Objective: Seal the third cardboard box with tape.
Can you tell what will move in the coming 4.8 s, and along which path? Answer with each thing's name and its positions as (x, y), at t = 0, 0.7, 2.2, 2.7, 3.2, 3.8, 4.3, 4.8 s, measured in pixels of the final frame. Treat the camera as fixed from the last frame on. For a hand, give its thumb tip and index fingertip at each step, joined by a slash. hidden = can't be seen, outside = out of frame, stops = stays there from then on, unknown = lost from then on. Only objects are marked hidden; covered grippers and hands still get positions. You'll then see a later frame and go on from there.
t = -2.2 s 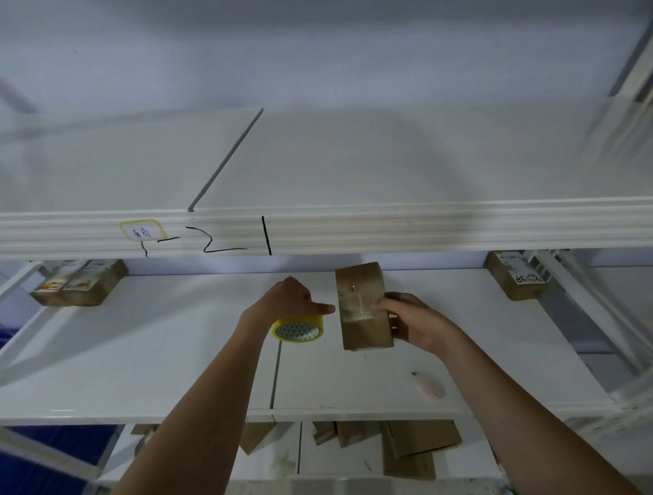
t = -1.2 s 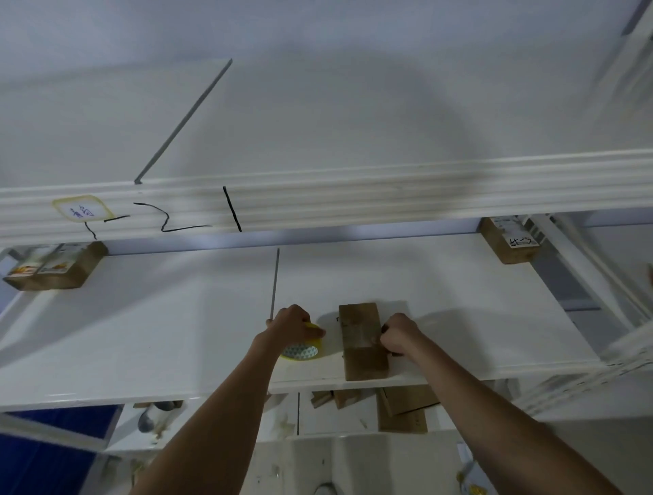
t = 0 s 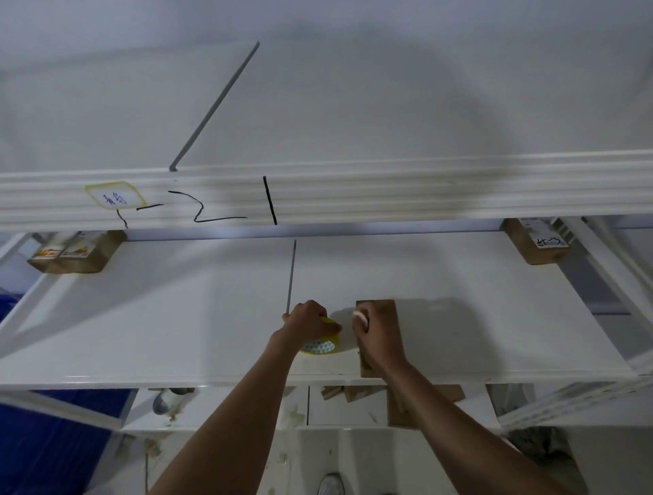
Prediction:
small pink box cutter: (360, 318) (357, 328) (365, 331) (364, 325) (372, 306) (359, 312) (363, 313) (370, 307)
left hand: (340, 322)/(325, 324) (337, 324)/(324, 326) (338, 321)/(336, 314) (344, 322)/(341, 324) (341, 320)/(341, 320) (338, 321)/(337, 322) (339, 323)/(342, 325) (315, 319)/(318, 319)
right hand: (353, 316)/(355, 314) (348, 322)/(346, 323) (359, 328)/(357, 330) (364, 316)/(366, 318) (381, 304)/(377, 299) (365, 310)/(362, 307) (365, 310)/(366, 307) (369, 305)/(370, 304)

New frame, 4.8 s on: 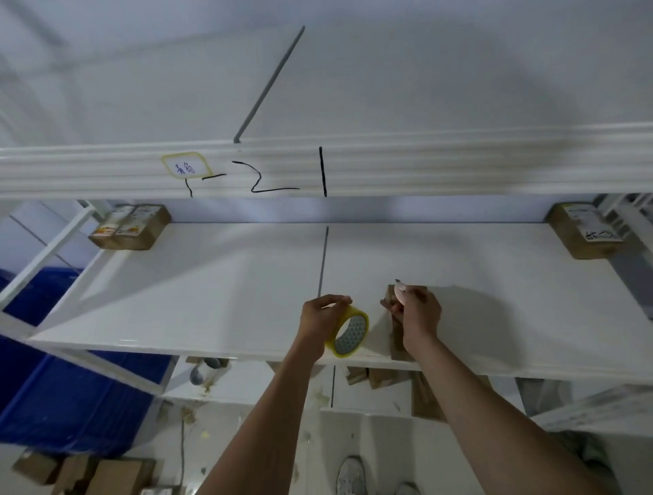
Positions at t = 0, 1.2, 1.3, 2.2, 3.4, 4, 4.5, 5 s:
yellow tape roll: (347, 332) (388, 353) (378, 355) (322, 385) (318, 388) (327, 391) stops
small pink box cutter: (401, 293) (468, 330) stops
left hand: (347, 301)/(350, 301) (373, 312)/(376, 310) (366, 312)/(369, 310) (336, 377)/(319, 353) (323, 362)/(317, 371) (322, 338)/(302, 367) (375, 307)/(372, 322) (390, 320)/(388, 325)
right hand: (401, 291)/(401, 290) (379, 314)/(380, 316) (376, 316)/(375, 317) (347, 340)/(344, 342) (345, 335)/(338, 337) (384, 295)/(380, 289) (432, 308)/(439, 304) (427, 322)/(427, 334)

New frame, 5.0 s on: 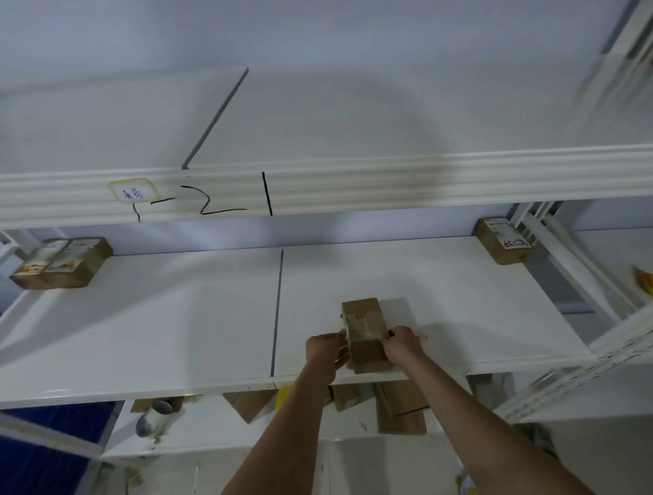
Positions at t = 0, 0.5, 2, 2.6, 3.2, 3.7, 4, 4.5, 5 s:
small cardboard box with yellow and white label: (366, 335) (366, 335) (354, 296) (328, 292) (311, 292) (322, 298) (331, 293) stops
left hand: (346, 334)/(345, 339) (346, 343)/(337, 337) (358, 286)/(346, 292) (325, 281)/(320, 270) (303, 271)/(300, 284) (313, 280)/(315, 289) (323, 275)/(330, 279) (324, 275)/(317, 276) (337, 289)/(320, 284)
right hand: (380, 332)/(382, 344) (381, 332)/(387, 336) (354, 292)/(375, 283) (340, 267)/(331, 281) (340, 283)/(337, 294) (339, 281)/(331, 310) (342, 275)/(336, 289) (335, 278)/(344, 289) (353, 277)/(354, 276)

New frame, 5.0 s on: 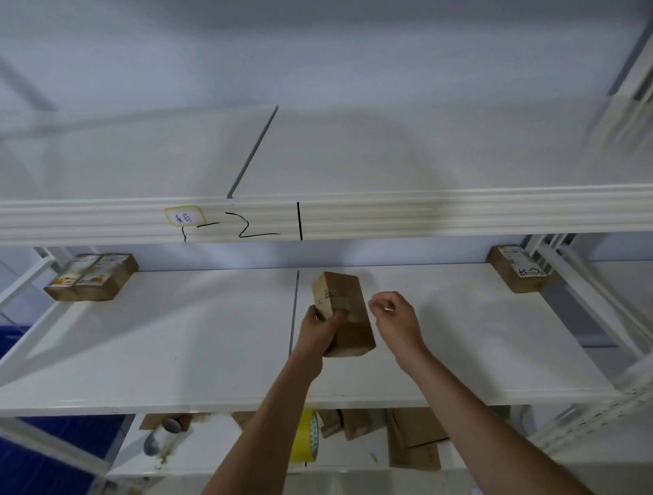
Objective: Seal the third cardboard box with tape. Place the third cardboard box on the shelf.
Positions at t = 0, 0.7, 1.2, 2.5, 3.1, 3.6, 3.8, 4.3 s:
small cardboard box with yellow and white label: (344, 314) (351, 317) (340, 315) (349, 331) (350, 325) (350, 310) (350, 312) (337, 313)
left hand: (354, 311)/(337, 305) (349, 298)/(341, 303) (350, 311)/(333, 307) (337, 296)/(337, 309) (333, 295)/(346, 313) (349, 323)/(344, 316) (351, 328)/(345, 319) (325, 308)/(318, 297)
right hand: (370, 299)/(370, 299) (356, 301)/(359, 309) (374, 300)/(364, 311) (356, 299)/(352, 309) (359, 292)/(348, 313) (352, 318)/(350, 327) (354, 319)/(350, 329) (336, 323)/(356, 301)

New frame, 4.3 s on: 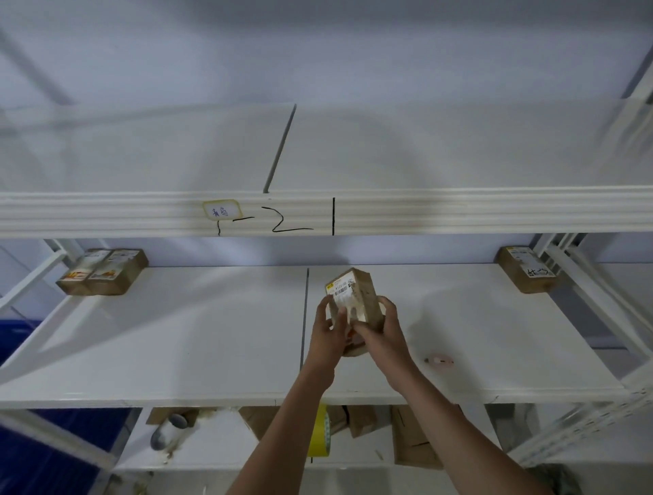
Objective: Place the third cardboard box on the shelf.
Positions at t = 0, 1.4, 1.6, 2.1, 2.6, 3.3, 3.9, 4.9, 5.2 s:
small cardboard box with yellow and white label: (354, 309) (173, 317) (145, 317) (130, 304) (132, 298) (132, 303) (145, 283) (146, 277) (146, 275)
left hand: (342, 304)/(334, 294) (143, 320)/(143, 313) (110, 321)/(113, 313) (94, 315)/(100, 303) (100, 303)/(101, 296) (92, 331)/(105, 305) (115, 307)/(118, 285) (155, 306)/(166, 282) (220, 323)/(234, 289)
right hand: (354, 319)/(372, 299) (171, 318)/(180, 299) (132, 322)/(150, 300) (92, 336)/(133, 286) (108, 317)/(140, 287) (114, 326)/(127, 300) (130, 307)/(155, 281) (168, 300)/(193, 276) (240, 318)/(268, 296)

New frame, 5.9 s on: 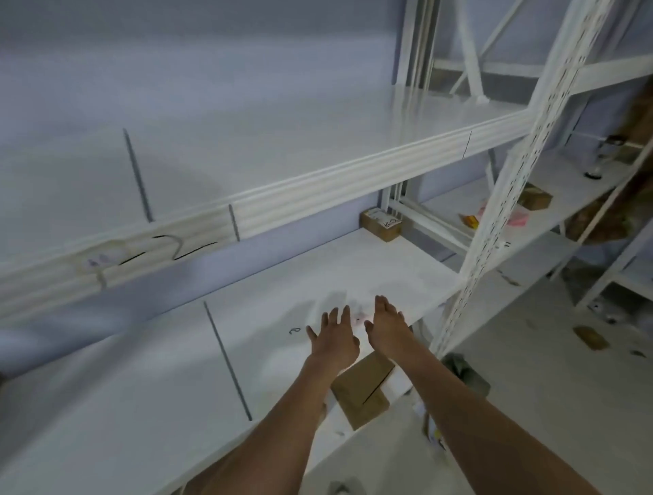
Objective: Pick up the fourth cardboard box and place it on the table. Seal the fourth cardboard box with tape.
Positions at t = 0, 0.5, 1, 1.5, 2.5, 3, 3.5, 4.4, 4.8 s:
small cardboard box with handwritten white label: (381, 223) (381, 223) (381, 223) (381, 219) (340, 256) (291, 316) (302, 341) stops
left hand: (351, 336)/(344, 305) (372, 278)/(361, 263) (374, 252)/(361, 240) (371, 262)/(357, 250) (338, 272)/(337, 279) (288, 312)/(282, 325) (294, 352)/(282, 346) (240, 377)/(247, 378) (272, 430)/(274, 438)
right hand: (367, 320)/(380, 296) (390, 265)/(396, 248) (391, 238)/(387, 227) (382, 231)/(378, 220) (346, 270)/(343, 243) (305, 310)/(301, 307) (307, 336)/(309, 330) (292, 342)/(288, 340) (290, 402)/(287, 409)

